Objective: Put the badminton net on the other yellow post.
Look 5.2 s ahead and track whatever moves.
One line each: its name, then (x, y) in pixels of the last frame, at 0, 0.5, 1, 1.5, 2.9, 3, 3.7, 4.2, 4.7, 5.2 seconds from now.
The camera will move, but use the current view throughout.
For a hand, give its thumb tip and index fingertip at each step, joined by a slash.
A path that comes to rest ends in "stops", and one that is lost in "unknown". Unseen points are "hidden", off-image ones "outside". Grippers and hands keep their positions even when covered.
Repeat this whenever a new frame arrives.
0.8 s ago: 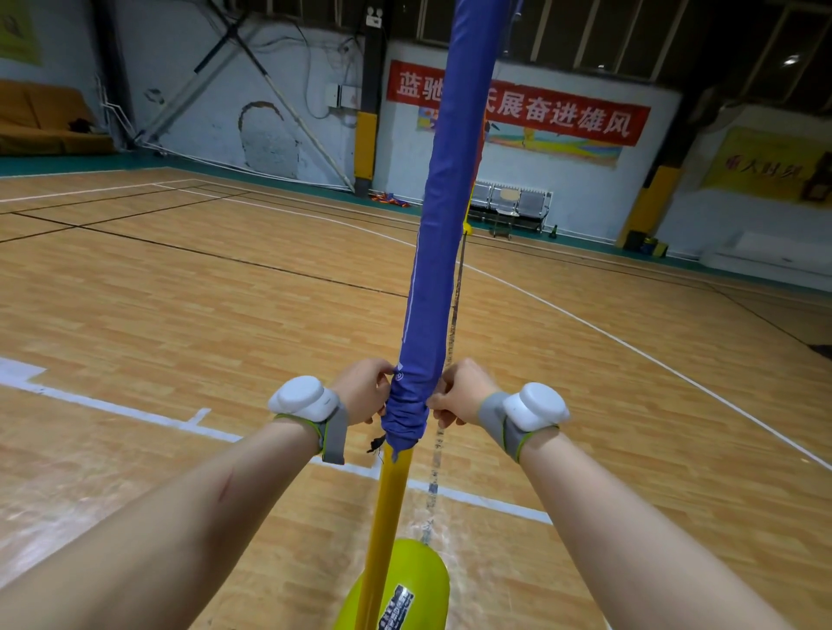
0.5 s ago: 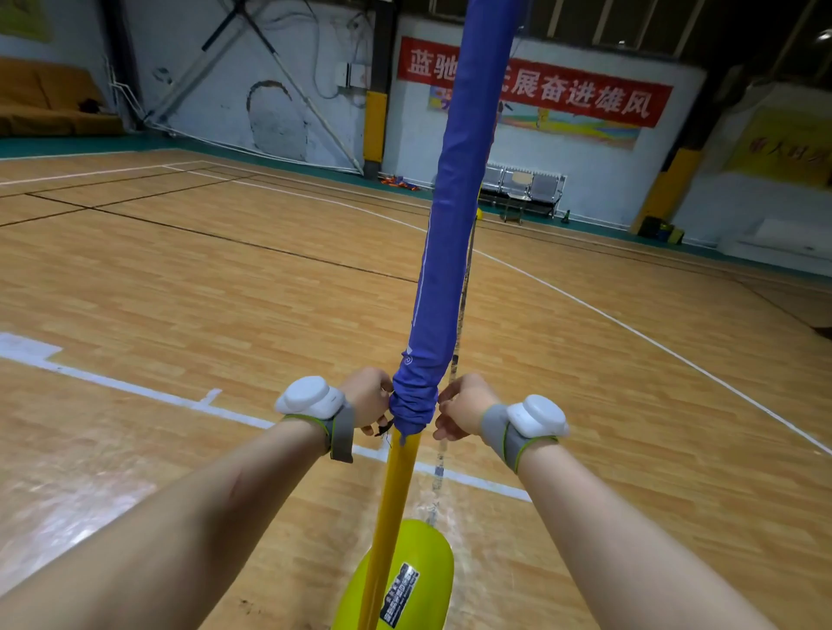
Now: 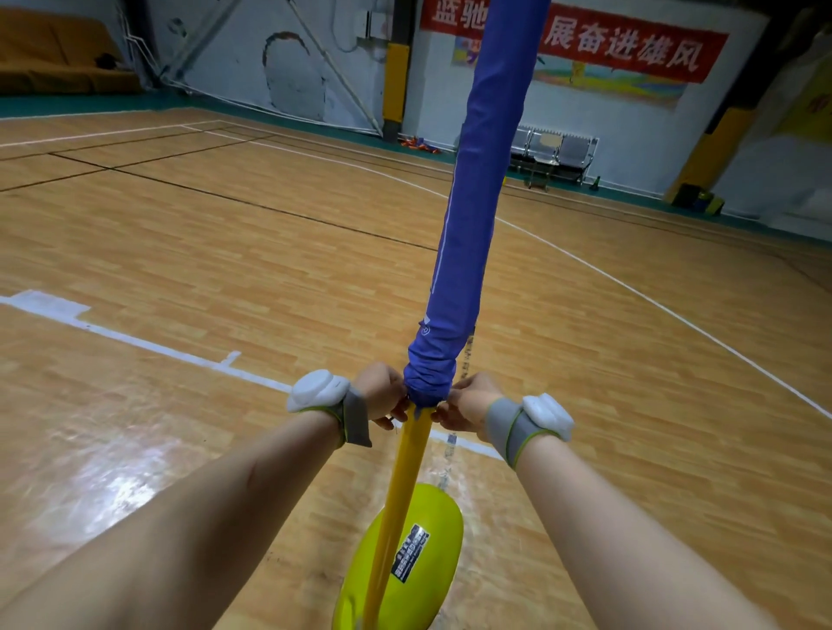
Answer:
badminton net with blue sleeve: (476, 188) (471, 207) (467, 236) (462, 242) (464, 222) (467, 217) (489, 134) (493, 118) (495, 120) (501, 130)
left hand: (400, 385)/(407, 403) (402, 387)/(402, 404) (393, 425)/(395, 443) (402, 441)/(402, 440) (415, 444)/(416, 411) (413, 444)/(415, 414) (443, 342)/(433, 296) (476, 271)/(458, 237) (502, 162)/(477, 131) outside
right hand: (452, 404)/(459, 395) (444, 413)/(447, 408) (437, 443)/(437, 440) (412, 448)/(415, 433) (407, 419)/(421, 394) (409, 418)/(421, 396) (449, 296)/(467, 272) (466, 203)/(486, 194) (503, 88)/(526, 68) outside

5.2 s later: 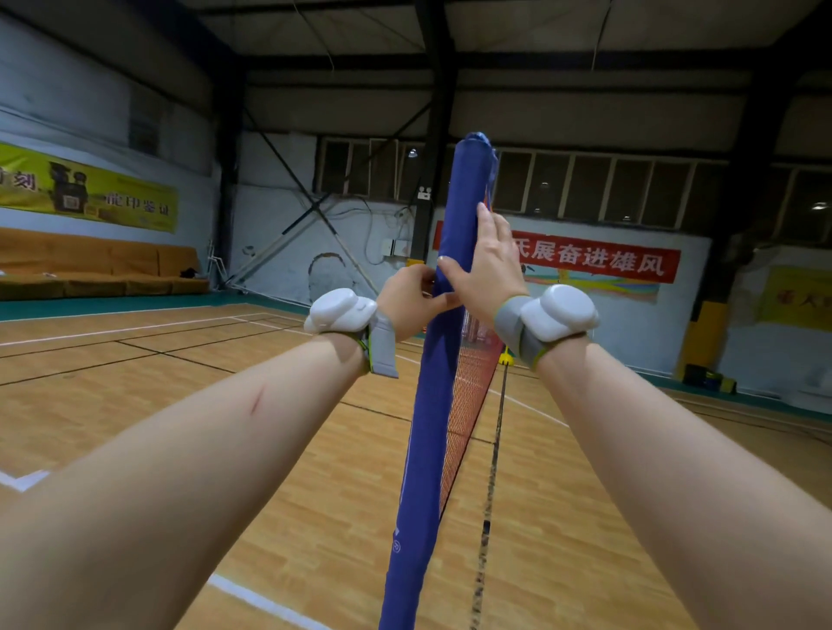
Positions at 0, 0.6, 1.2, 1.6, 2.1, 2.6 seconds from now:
left hand: (458, 296)/(442, 290) (457, 290)/(437, 274) (454, 305)/(438, 290) (447, 353)/(430, 336) (438, 449)/(424, 420) (414, 492)/(404, 456)
right hand: (444, 255)/(482, 198) (447, 181)/(477, 122) (452, 217)/(485, 152) (448, 286)/(481, 225) (432, 383)/(460, 330) (416, 433)/(451, 384)

